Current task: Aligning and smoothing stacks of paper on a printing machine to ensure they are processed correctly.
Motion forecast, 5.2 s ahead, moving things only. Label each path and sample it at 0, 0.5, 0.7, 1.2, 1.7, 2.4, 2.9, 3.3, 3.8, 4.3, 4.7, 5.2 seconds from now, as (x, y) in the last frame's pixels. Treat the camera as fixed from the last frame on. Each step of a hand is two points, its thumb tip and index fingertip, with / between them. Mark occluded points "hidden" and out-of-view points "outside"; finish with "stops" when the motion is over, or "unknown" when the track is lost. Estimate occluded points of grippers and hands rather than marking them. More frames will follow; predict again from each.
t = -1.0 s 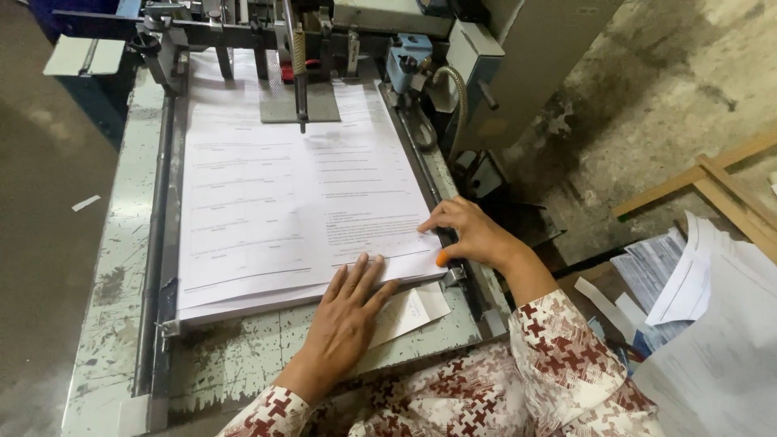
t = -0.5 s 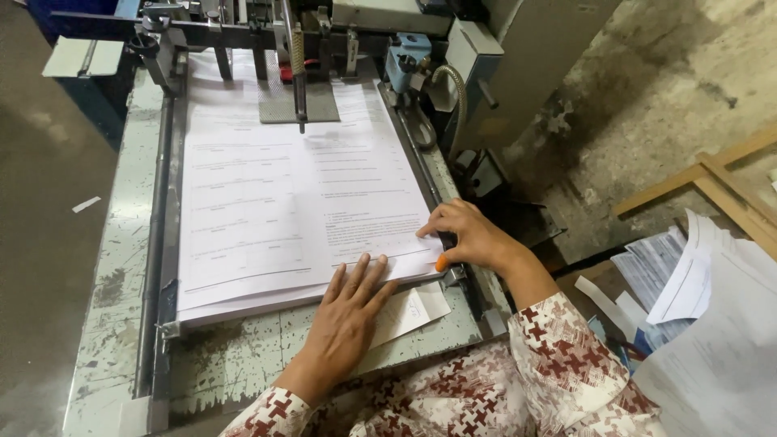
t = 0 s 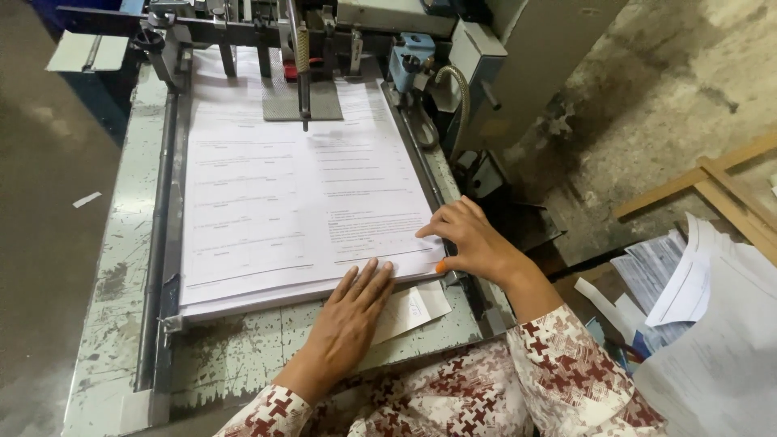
right hand: (436, 273)/(419, 238) (436, 271)/(425, 237) (436, 271)/(425, 240) (333, 211)/(336, 157) (311, 204)/(326, 156) (255, 272)/(247, 220) (202, 296)/(206, 239) (174, 238)/(182, 206) (174, 235)/(166, 194) (307, 250)/(303, 212) (262, 245)/(259, 196) (267, 238)/(277, 189)

